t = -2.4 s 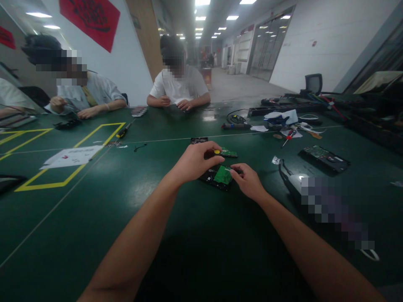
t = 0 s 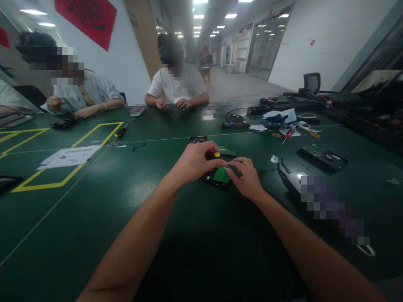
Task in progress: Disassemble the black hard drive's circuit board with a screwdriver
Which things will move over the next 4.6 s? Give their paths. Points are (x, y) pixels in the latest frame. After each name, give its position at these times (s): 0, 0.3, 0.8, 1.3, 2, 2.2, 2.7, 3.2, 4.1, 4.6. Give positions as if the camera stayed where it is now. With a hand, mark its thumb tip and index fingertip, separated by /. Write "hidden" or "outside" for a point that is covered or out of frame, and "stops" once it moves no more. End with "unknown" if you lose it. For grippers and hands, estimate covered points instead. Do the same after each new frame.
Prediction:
left hand: (226, 162)/(219, 157) (225, 162)/(219, 157) (225, 160)/(218, 156) (223, 158)/(217, 155) (224, 156)/(229, 155) (225, 158)/(221, 156) (225, 155)/(225, 152) (222, 152)/(225, 151) (216, 146)/(218, 148) (224, 152)/(214, 155)
right hand: (228, 169)/(226, 164) (216, 176)/(214, 174) (216, 175)/(215, 176) (215, 176)/(215, 176) (215, 177)/(214, 177) (215, 177)/(214, 176) (235, 168)/(232, 168) stops

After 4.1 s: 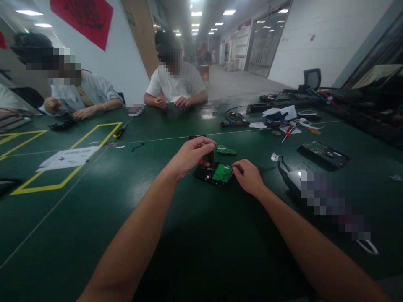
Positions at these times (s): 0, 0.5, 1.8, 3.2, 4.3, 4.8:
left hand: (215, 145)/(217, 147) (223, 151)/(214, 154) (218, 148)/(215, 156) (221, 148)/(224, 153) (224, 154)/(215, 157) (215, 146)/(222, 149)

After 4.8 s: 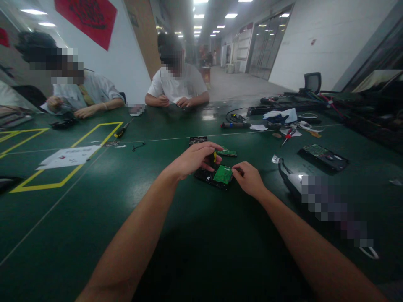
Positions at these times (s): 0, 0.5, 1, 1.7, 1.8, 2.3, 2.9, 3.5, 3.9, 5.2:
left hand: (216, 147)/(223, 150) (217, 153)/(223, 150) (219, 148)/(223, 153) (226, 153)/(222, 150) (225, 151)/(224, 151) (220, 150)/(220, 150) (225, 152)/(220, 155) (221, 150)/(216, 155) (223, 153)/(221, 157) (219, 153)/(226, 150)

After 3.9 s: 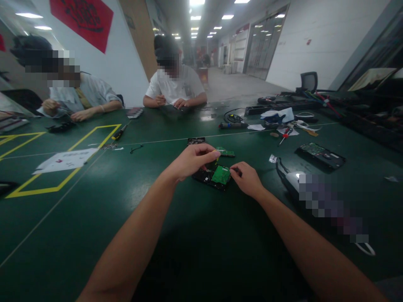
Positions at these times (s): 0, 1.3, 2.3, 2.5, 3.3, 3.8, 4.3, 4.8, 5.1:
left hand: (220, 154)/(219, 157) (216, 154)/(223, 150) (214, 144)/(218, 150) (216, 148)/(213, 152) (216, 148)/(213, 153) (221, 154)/(217, 154) (213, 146)/(218, 151) (220, 154)/(216, 156) (214, 149)/(221, 148)

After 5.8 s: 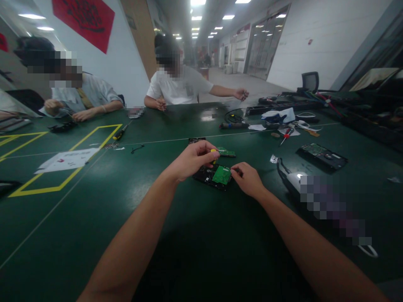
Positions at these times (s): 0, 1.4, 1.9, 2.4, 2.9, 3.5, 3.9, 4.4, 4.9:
left hand: (220, 154)/(217, 155) (218, 148)/(221, 152) (214, 148)/(220, 149) (214, 147)/(220, 150) (214, 146)/(221, 149) (212, 148)/(218, 147) (220, 156)/(213, 155) (218, 151)/(217, 155) (213, 147)/(220, 149)

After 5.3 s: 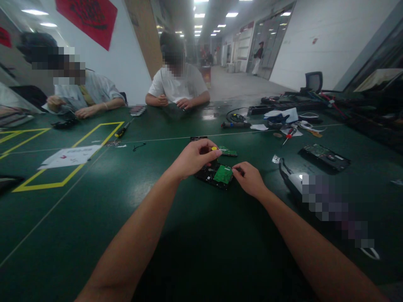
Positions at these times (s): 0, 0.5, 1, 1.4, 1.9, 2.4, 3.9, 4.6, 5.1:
left hand: (222, 152)/(218, 153) (221, 154)/(225, 152) (217, 147)/(224, 151) (223, 154)/(216, 155) (220, 151)/(228, 148) (223, 156)/(214, 153) (223, 159)/(220, 156) (223, 159)/(230, 154) (221, 154)/(220, 154)

